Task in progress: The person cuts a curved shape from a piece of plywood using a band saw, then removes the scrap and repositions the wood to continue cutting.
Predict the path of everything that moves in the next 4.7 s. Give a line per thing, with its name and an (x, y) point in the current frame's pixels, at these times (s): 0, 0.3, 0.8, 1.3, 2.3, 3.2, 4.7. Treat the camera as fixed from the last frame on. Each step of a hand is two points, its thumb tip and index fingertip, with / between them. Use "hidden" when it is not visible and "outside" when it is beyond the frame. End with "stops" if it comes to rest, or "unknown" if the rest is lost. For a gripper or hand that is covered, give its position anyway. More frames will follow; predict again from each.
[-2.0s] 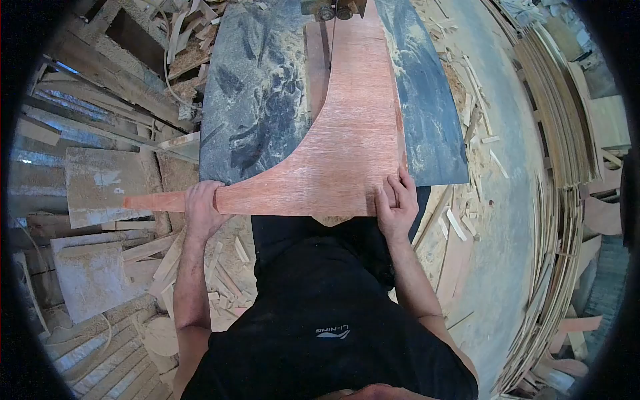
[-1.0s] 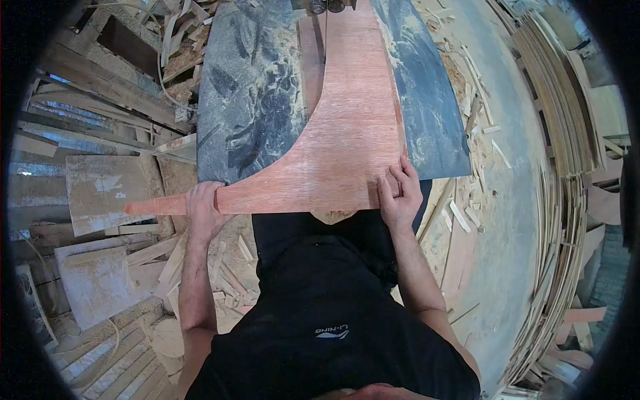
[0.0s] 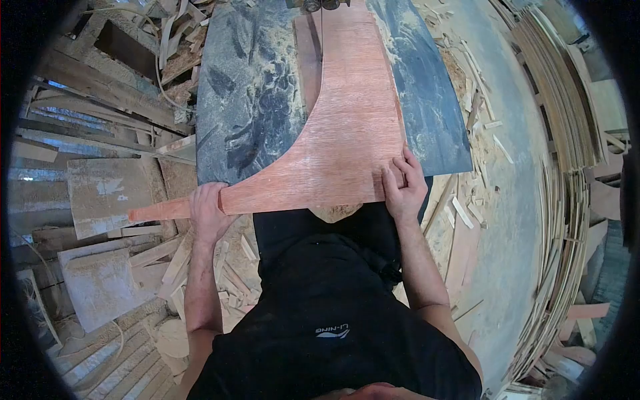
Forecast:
curved reddish plywood piece: (349, 145) (350, 144) (351, 143) (352, 141) (354, 137) (354, 135) (356, 130)
left hand: (243, 209)/(225, 186) (245, 210)/(227, 187) (248, 210)/(228, 186) (250, 209)/(231, 187) (256, 209)/(237, 186) (266, 220)/(238, 184) (270, 215)/(241, 182)
right hand: (385, 170)/(396, 160) (388, 166)/(398, 157) (390, 164)/(399, 156) (393, 159)/(402, 152) (399, 150)/(405, 143) (388, 188)/(410, 145) (392, 179)/(413, 137)

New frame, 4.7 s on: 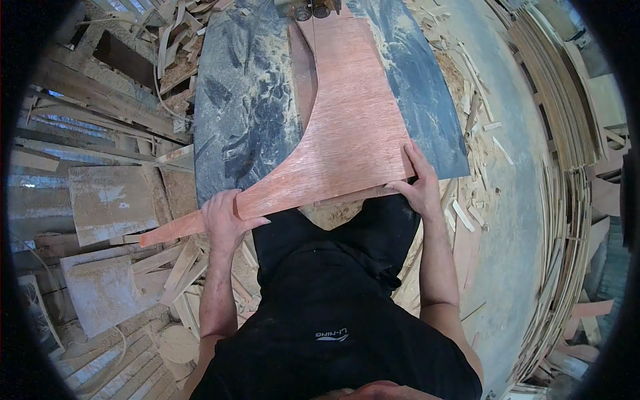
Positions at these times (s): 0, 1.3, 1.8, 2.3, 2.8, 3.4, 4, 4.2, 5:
left hand: (266, 224)/(238, 192) (270, 218)/(241, 187) (272, 216)/(243, 186) (260, 212)/(230, 182) (144, 237)/(151, 231) (146, 241)/(153, 235) (148, 242)/(154, 237) (149, 241)/(154, 237) (144, 230)/(148, 226)
right hand: (387, 187)/(408, 143) (390, 178)/(409, 134) (390, 174)/(409, 131) (393, 172)/(408, 129) (389, 175)/(408, 134) (392, 168)/(411, 127) (393, 163)/(412, 122) (393, 162)/(412, 122) (388, 169)/(406, 133)

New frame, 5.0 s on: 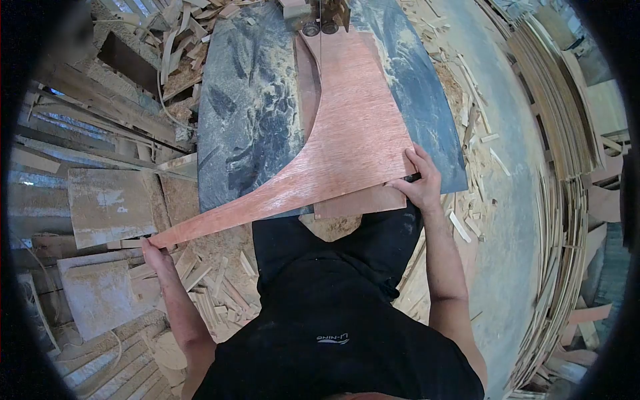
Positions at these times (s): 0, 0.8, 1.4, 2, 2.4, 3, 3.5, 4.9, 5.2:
curved reddish plywood piece: (350, 142) (351, 138) (350, 136) (351, 133) (351, 132) (351, 130) (350, 130) (352, 123) (352, 122)
left hand: (144, 237)/(148, 234) (145, 239)/(149, 234) (146, 242)/(151, 237) (149, 245)/(154, 240) (150, 247)/(155, 242) (152, 245)/(156, 243) (150, 242)/(154, 239) (154, 250)/(158, 246) (155, 250)/(159, 247)
right hand: (389, 184)/(408, 150) (392, 177)/(410, 142) (392, 174)/(411, 137) (395, 169)/(412, 133) (395, 166)/(413, 131) (395, 165)/(413, 131) (394, 167)/(410, 135) (397, 156)/(413, 124) (398, 153)/(414, 122)

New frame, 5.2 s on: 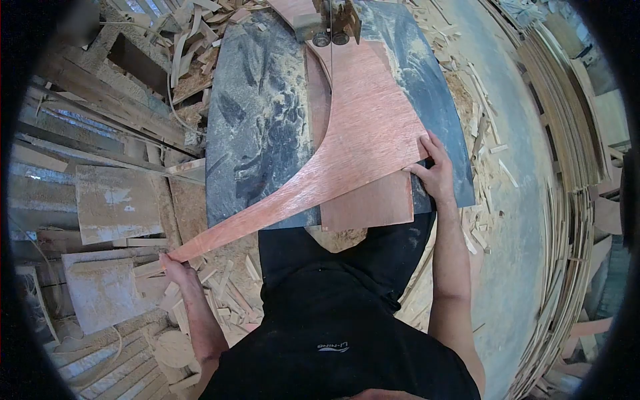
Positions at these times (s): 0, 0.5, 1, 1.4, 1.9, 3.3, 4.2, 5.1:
right hand: (407, 167)/(424, 136) (408, 165)/(424, 134) (404, 168)/(428, 140) (404, 166)/(428, 136) (405, 163)/(428, 133) (405, 156)/(427, 126) (406, 150)/(428, 121) (406, 145)/(427, 117)

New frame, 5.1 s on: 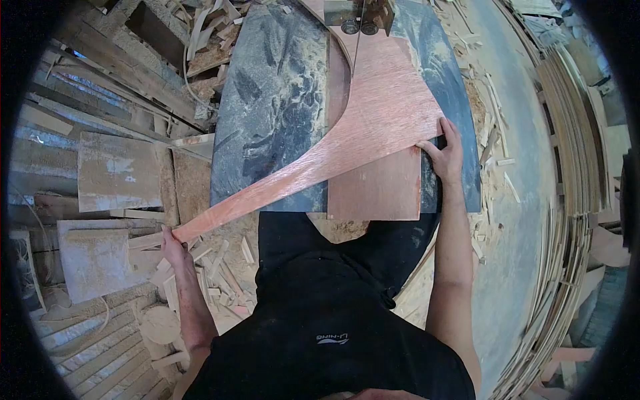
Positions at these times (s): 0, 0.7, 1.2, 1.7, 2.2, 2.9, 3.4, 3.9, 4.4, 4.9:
left hand: (165, 226)/(170, 227) (165, 229)/(173, 230) (169, 233)/(176, 232) (169, 233)/(176, 233) (171, 235)/(178, 234) (171, 234)/(179, 234) (174, 233)/(180, 238) (188, 235)/(186, 238) (204, 252)/(190, 239) (206, 251)/(191, 238)
right hand: (420, 143)/(444, 118) (419, 142)/(444, 116) (420, 143)/(444, 117) (419, 140)/(443, 112) (420, 136)/(444, 109) (420, 133)/(443, 107) (420, 130)/(442, 103) (412, 135)/(442, 104) stops

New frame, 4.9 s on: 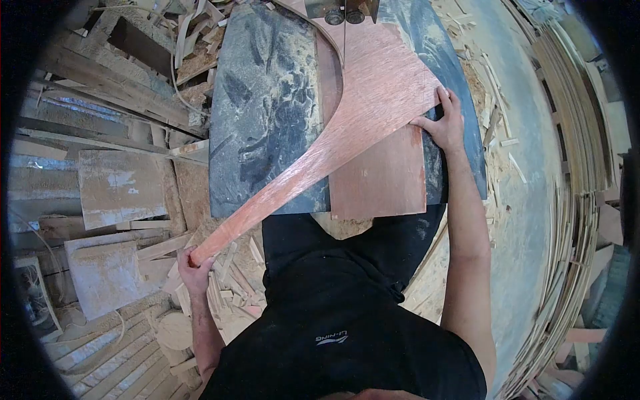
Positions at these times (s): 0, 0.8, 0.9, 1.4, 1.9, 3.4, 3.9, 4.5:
left hand: (211, 259)/(195, 247) (212, 260)/(196, 249) (212, 261)/(197, 249) (214, 263)/(198, 252) (218, 263)/(201, 252) (224, 263)/(205, 251) stops
right hand: (413, 121)/(441, 86) (413, 118)/(440, 84) (412, 117)/(440, 83) (413, 117)/(440, 82) (414, 114)/(439, 79) (414, 105)/(436, 71) (414, 102)/(437, 72) (412, 91)/(420, 98)

